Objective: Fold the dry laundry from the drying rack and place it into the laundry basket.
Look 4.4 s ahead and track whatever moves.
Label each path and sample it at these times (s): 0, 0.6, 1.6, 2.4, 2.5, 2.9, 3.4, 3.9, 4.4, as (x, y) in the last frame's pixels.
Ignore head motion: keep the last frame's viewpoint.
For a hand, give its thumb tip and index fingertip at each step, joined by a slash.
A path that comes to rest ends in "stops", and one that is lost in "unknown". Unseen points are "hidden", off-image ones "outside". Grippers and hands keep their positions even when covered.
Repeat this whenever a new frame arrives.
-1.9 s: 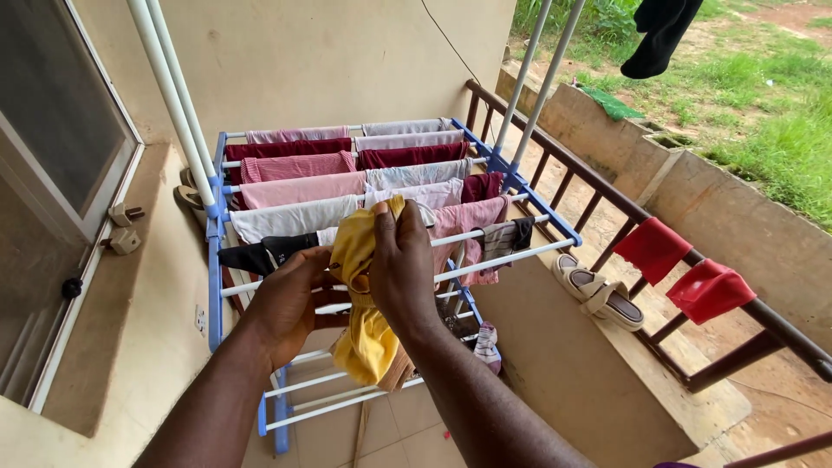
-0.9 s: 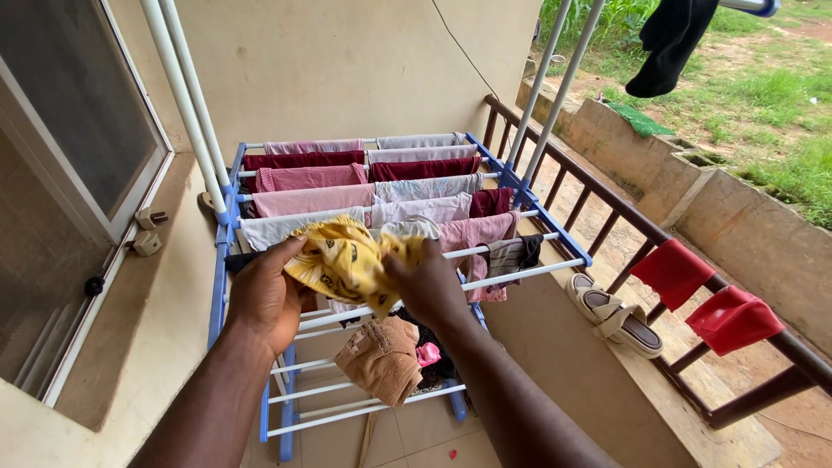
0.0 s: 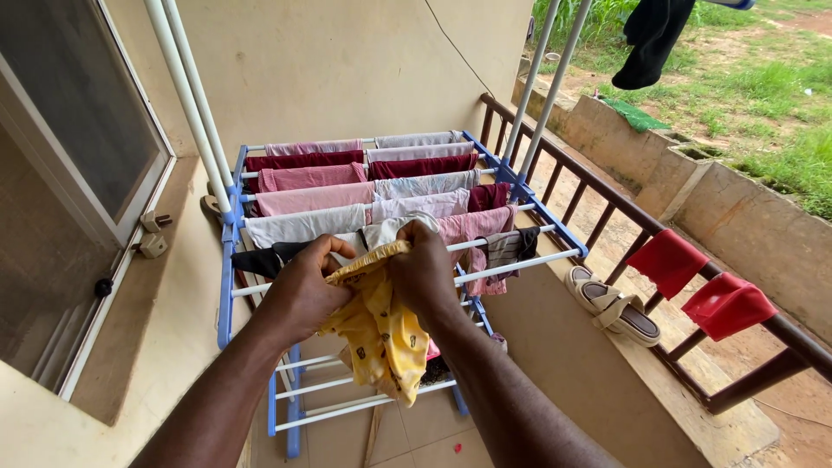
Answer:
yellow patterned shorts: (380, 319) (360, 313) (359, 312) (362, 302) (372, 305) (352, 272) (340, 291) (369, 320) (330, 305)
left hand: (363, 290)/(357, 264) (346, 259)/(346, 241) (341, 266)/(334, 255) (330, 229)/(346, 245) (346, 233)/(345, 251) (263, 206)/(273, 224) (251, 214)/(236, 224) (344, 260)/(362, 230) (289, 230)/(304, 224)
right hand: (393, 257)/(393, 252) (375, 268)/(381, 259) (381, 271)/(362, 258) (388, 216)/(367, 223) (388, 218)/(369, 228) (402, 216)/(408, 222) (449, 211)/(429, 222) (368, 247)/(367, 223) (368, 246)/(388, 275)

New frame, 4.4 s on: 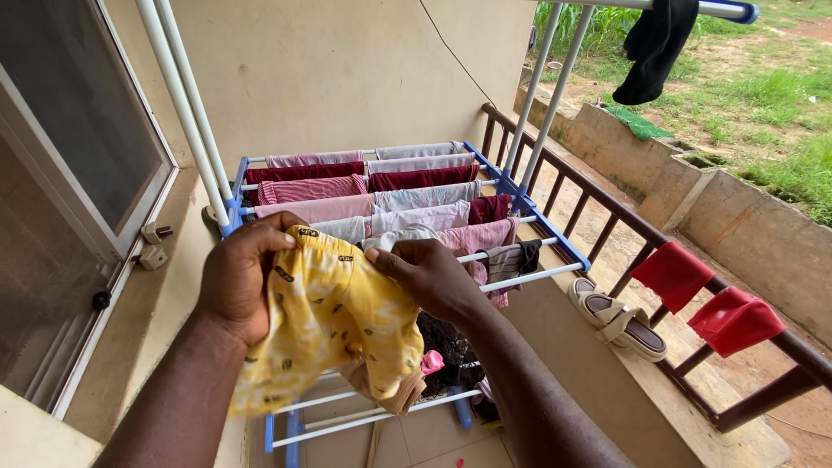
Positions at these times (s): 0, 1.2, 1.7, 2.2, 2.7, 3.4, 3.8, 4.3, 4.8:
yellow patterned shorts: (333, 316) (348, 314) (343, 341) (360, 324) (344, 338) (364, 326) (348, 335) (325, 321) (326, 326)
left hand: (291, 240)/(307, 235) (328, 275)/(298, 276) (348, 286)/(303, 295) (321, 301)/(300, 287) (322, 282)/(313, 265) (352, 300)/(349, 280) (346, 287)/(335, 288) (311, 239)/(312, 250) (352, 255)/(336, 249)
right hand: (371, 256)/(391, 285) (402, 266)/(408, 218) (404, 275)/(408, 247) (398, 269)/(404, 264) (348, 286)/(359, 258) (353, 267)/(370, 242) (390, 253)/(387, 250) (390, 310)/(399, 297) (347, 251)/(347, 243)

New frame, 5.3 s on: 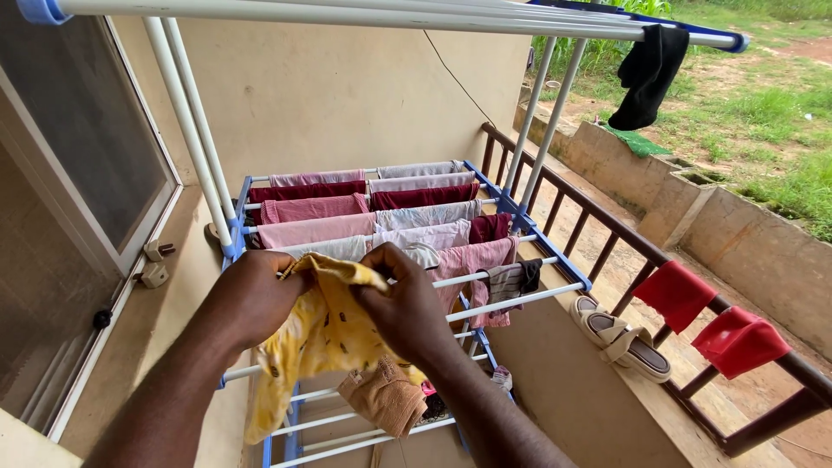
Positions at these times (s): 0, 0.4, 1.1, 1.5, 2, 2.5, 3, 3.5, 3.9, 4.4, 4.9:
yellow patterned shorts: (322, 328) (324, 354) (328, 350) (346, 345) (350, 352) (357, 341) (343, 327) (353, 334) (339, 333) (373, 317) (358, 312)
left hand: (311, 278)/(310, 283) (316, 261)/(323, 285) (335, 295)/(327, 275) (330, 306)/(313, 265) (319, 307)/(290, 279) (294, 293)/(291, 284) (300, 311)/(302, 270) (316, 322)/(310, 306) (317, 300)/(304, 298) (375, 308)/(369, 282) (327, 267)/(315, 270)
right hand: (355, 286)/(361, 279) (307, 312)/(328, 289) (331, 309)/(342, 279) (346, 280)/(350, 273) (368, 299)/(362, 305) (403, 273)/(383, 282) (374, 340)/(396, 272) (393, 314)/(396, 291) (383, 298)/(396, 295) (391, 303)/(364, 309) (388, 317)/(350, 308)

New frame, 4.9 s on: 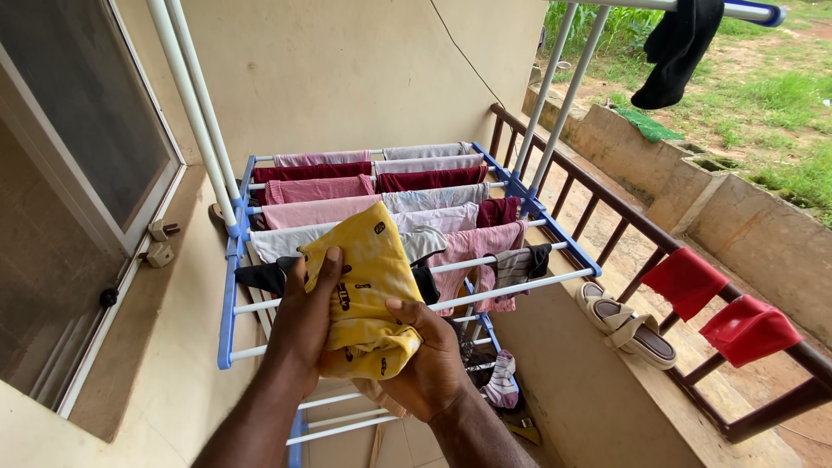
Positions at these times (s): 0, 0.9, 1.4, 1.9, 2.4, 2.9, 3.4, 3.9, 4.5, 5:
yellow patterned shorts: (364, 292) (378, 314) (448, 334) (629, 433) outside outside outside outside outside outside
left hand: (334, 246)/(321, 249) (376, 270)/(370, 271) (436, 288)/(429, 278) (639, 385)/(635, 362) outside outside outside outside outside outside
right hand: (394, 299)/(356, 289) (408, 262)/(410, 254) (503, 315)/(521, 290) (663, 464)/(703, 420) outside outside outside outside outside outside

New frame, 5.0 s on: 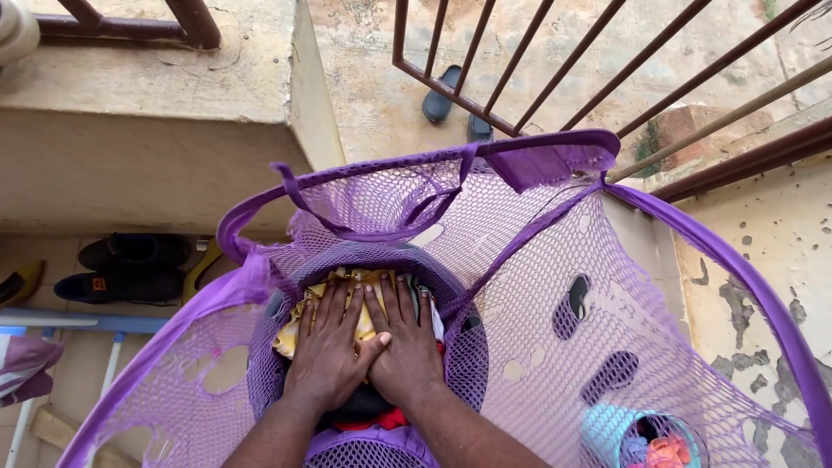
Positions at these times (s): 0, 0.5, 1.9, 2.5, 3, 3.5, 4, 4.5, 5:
left hand: (386, 337)/(357, 284) (379, 345)/(355, 296) (368, 393)/(376, 333) (377, 406)/(373, 331) (338, 461)/(289, 354) outside unknown
right hand: (355, 341)/(371, 287) (355, 347)/(371, 298) (415, 372)/(392, 323) (415, 382)/(391, 323) (378, 440)/(405, 343) outside/(325, 451) unknown

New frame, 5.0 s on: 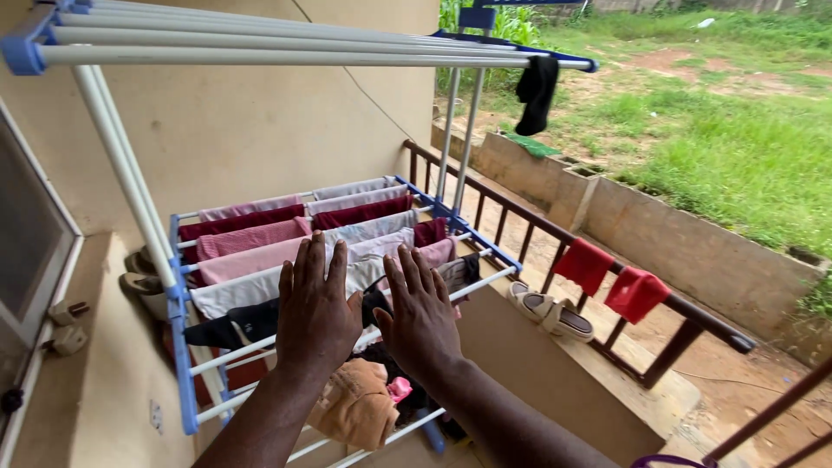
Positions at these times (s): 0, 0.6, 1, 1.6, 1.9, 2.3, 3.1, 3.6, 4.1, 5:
black sock: (242, 325) (242, 325) (242, 325) (242, 325) (242, 325) (242, 325) (250, 259) (273, 240) (274, 243) (283, 243)
left hand: (359, 294)/(337, 242) (257, 271)/(229, 228) (254, 275)/(225, 236) (259, 271)/(237, 236) (264, 269)/(245, 238) (266, 283)/(249, 252) (236, 247)/(234, 244) (263, 242)/(263, 238) (241, 211)/(256, 217) (256, 243)/(257, 233)
right hand: (378, 314)/(390, 257) (273, 276)/(279, 224) (278, 272)/(280, 228) (287, 270)/(284, 233) (280, 270)/(279, 235) (285, 286)/(281, 263) (276, 277)/(280, 257) (278, 228)/(265, 237) (288, 232)/(283, 248) (298, 222)/(286, 233)

